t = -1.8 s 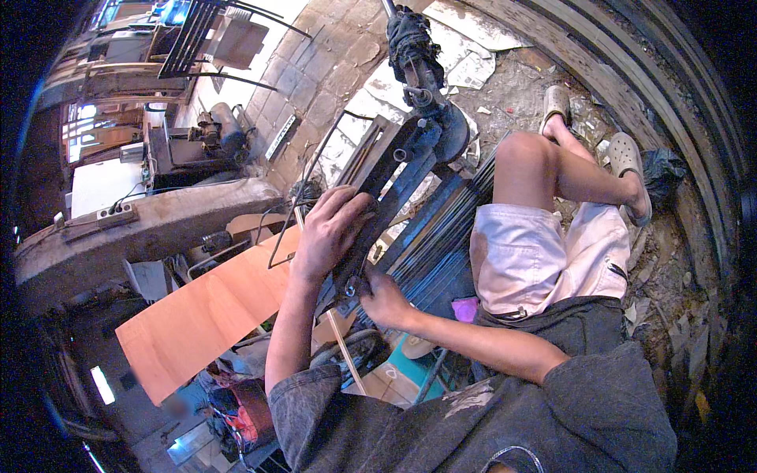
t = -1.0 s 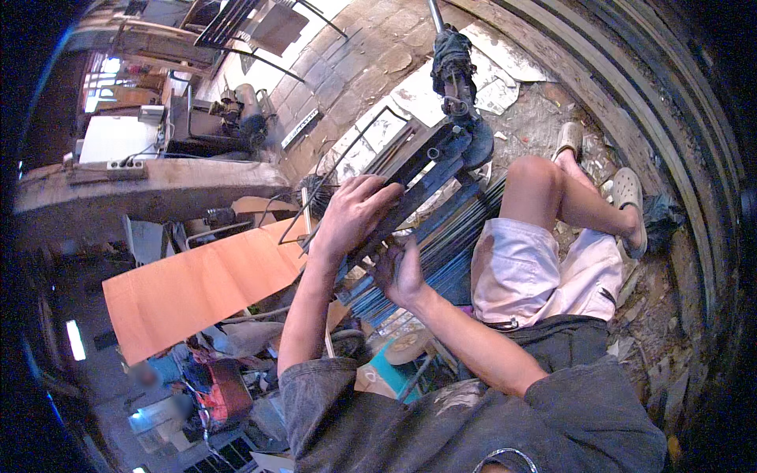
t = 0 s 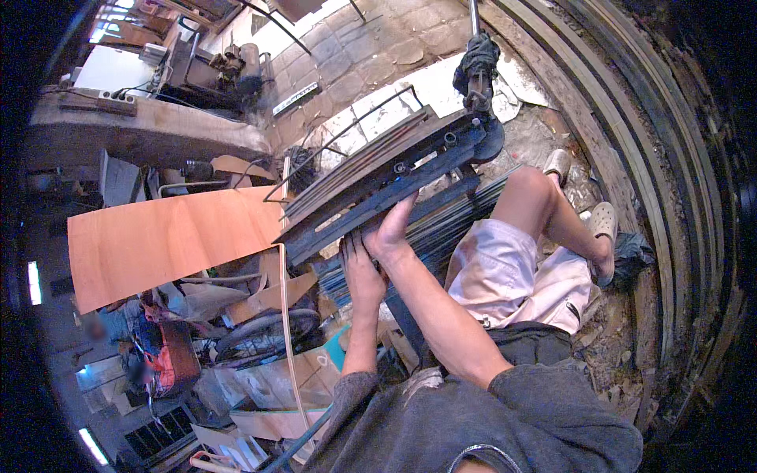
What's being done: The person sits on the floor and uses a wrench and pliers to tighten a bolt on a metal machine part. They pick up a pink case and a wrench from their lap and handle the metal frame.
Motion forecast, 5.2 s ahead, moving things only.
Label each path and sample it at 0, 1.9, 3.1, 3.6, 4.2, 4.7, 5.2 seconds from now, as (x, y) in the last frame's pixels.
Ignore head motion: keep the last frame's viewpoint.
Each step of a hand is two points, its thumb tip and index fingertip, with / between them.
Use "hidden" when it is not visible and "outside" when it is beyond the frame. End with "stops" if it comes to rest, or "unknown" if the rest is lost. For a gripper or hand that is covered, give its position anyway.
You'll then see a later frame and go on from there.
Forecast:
silver adjustable wrench: (483, 323) (419, 240) (425, 228) (419, 238) (443, 224) (431, 226) (446, 222)
left hand: (385, 255)/(354, 228) (391, 176)/(407, 159) (393, 176)/(406, 158) stops
right hand: (419, 178)/(384, 161) (403, 216)/(400, 220) (405, 221)/(402, 217) (405, 236)/(404, 226) (431, 213)/(430, 205) (412, 214)/(411, 212) (432, 204)/(430, 216)

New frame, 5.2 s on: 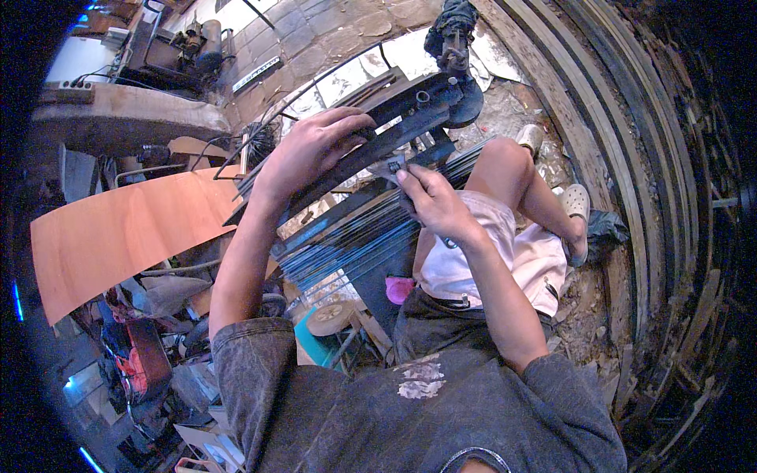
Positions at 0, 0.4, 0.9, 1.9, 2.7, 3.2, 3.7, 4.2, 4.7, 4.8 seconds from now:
silver adjustable wrench: (414, 195) (402, 193) (417, 170) hidden (386, 203) (449, 303) (450, 318) stops
pink tape measure: (400, 290) (400, 290) (400, 290) (400, 290) (400, 290) (400, 290) (395, 287) (375, 283) (458, 225) (462, 219)
left hand: (359, 141)/(370, 122) (359, 144)/(368, 124) (357, 151)/(366, 133) (345, 166)/(359, 145) (347, 163)/(363, 139) (362, 154)/(373, 124) (398, 302)/(373, 281) (400, 292)/(364, 267) (439, 233)/(429, 215) (440, 231)/(430, 221)
right hand: (399, 175)/(397, 189) (387, 182)/(384, 190) (406, 167)/(417, 185) (407, 169)/(398, 169) (380, 210)/(375, 216) (445, 317)/(435, 296) (440, 318)/(440, 300) (422, 302)/(430, 265) (456, 210)/(463, 193) (458, 203)/(464, 188)

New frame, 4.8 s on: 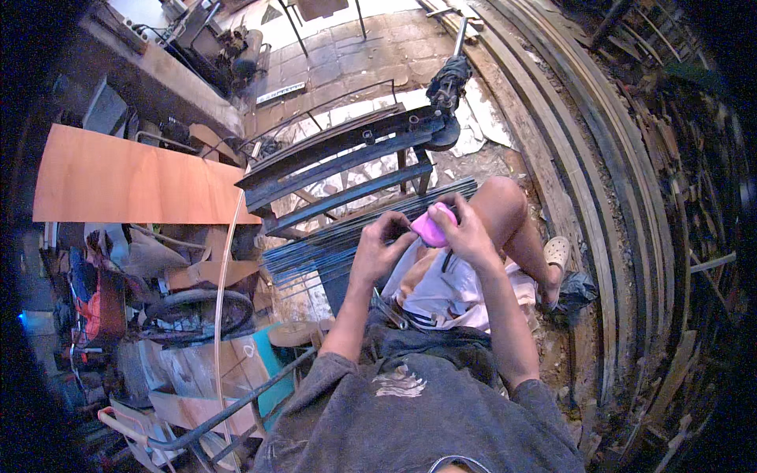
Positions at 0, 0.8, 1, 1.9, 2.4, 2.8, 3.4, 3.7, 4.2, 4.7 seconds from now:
silver adjustable wrench: (414, 317) (414, 317) (414, 317) (414, 317) (414, 317) (402, 310) (397, 257) (414, 236) (418, 224) (402, 194)
pink tape measure: (434, 225) (488, 111) (494, 109) (492, 110) (382, 257) (356, 310) (359, 303) stops
left hand: (415, 234)/(408, 227) (356, 146)/(344, 145) (362, 142)/(348, 143) (358, 143)/(346, 144) (346, 254)/(362, 247) (352, 292)/(343, 290) (338, 189)/(344, 169) (354, 146)/(376, 135) (366, 148)/(374, 141) (363, 151)/(372, 137)
right hand: (432, 210)/(439, 204) (490, 98)/(494, 102) (492, 94)/(498, 99) (491, 96)/(497, 103) (388, 252)/(399, 235) (380, 309)/(382, 297) (392, 269)/(403, 261) (406, 248)/(414, 242) (410, 239)/(416, 229) (390, 204)/(399, 199)

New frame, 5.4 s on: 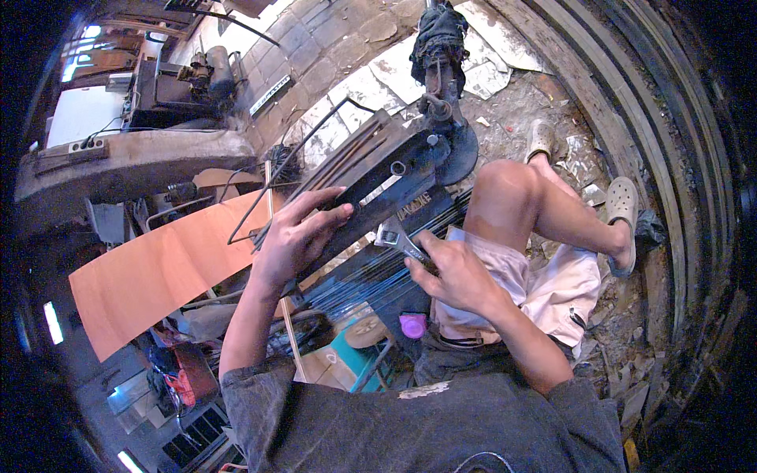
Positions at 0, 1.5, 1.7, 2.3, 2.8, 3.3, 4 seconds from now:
silver adjustable wrench: (416, 254) (387, 266) (391, 265) (400, 294) (372, 284) stops
left hand: (336, 222)/(349, 207) (333, 236)/(344, 220) (330, 240)/(345, 218) (332, 244)/(345, 220) (335, 240)/(346, 212) stops
right hand: (411, 263)/(421, 251) (374, 270)/(371, 265) (380, 267)/(379, 266) (372, 259)/(367, 273) (365, 230)/(356, 230) (366, 227)/(359, 226) (360, 226)/(353, 223)

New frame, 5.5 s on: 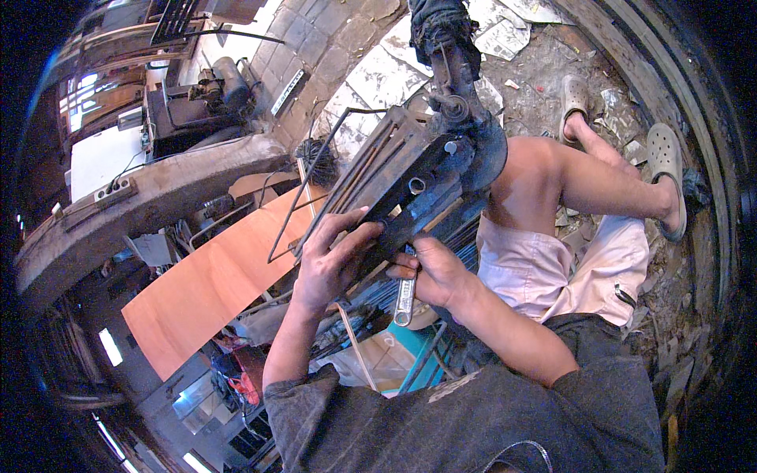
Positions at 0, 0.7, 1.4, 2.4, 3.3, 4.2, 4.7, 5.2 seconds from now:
silver adjustable wrench: (407, 286) (406, 286) (414, 283) (503, 304) (509, 340) stops
pink tape measure: (458, 319) (458, 319) (458, 319) (464, 310) (497, 298) (589, 66) (578, 53) (583, 56)
left hand: (369, 244)/(374, 225) (369, 245)/(376, 226) (366, 248)/(377, 226) (474, 318)/(456, 291) (496, 312)/(465, 281) (378, 212)/(353, 213) (368, 209)/(355, 208) (372, 210)/(356, 210)
right hand: (398, 227)/(391, 229) (398, 223)/(389, 226) (395, 218)/(386, 222) (499, 313)/(496, 293) (496, 305)/(501, 265) (545, 47)/(554, 19) (517, 41)/(534, 5) (519, 40)/(534, 3)

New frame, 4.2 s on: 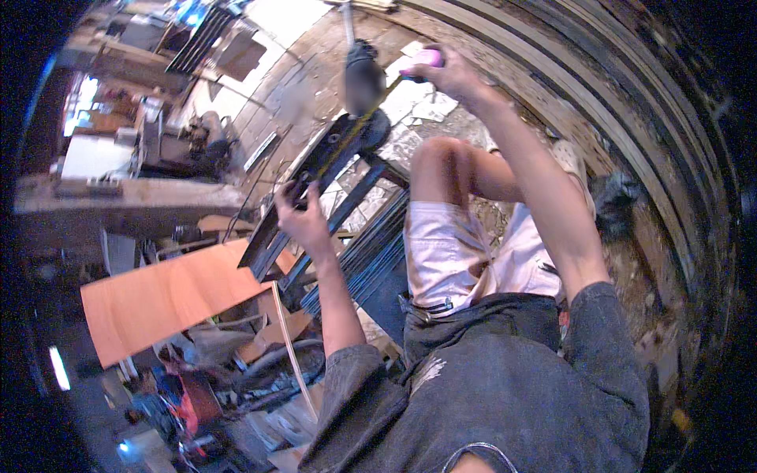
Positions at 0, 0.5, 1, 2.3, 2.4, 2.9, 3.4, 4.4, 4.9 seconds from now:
silver adjustable wrench: (428, 310) (428, 310) (428, 310) (397, 290) (392, 277) (357, 237) (343, 252) (368, 252) (362, 258)
pink tape measure: (426, 63) (426, 62) (427, 61) (400, 304) (401, 301) (388, 309) stops
left hand: (315, 180)/(298, 181) (309, 182)/(300, 183) (312, 180)/(301, 182) (389, 295)/(383, 296) (390, 293)/(381, 292) (341, 223)/(348, 216) (335, 230)/(341, 218) (336, 215)/(351, 222) (336, 212)/(347, 218)
right hand: (415, 69)/(428, 56) (400, 70)/(421, 52) (400, 69)/(420, 51) (391, 298)/(399, 289) (383, 289)/(393, 285) (341, 240)/(346, 235) (331, 242)/(333, 231) (351, 217)/(349, 227) (347, 215)/(349, 228)

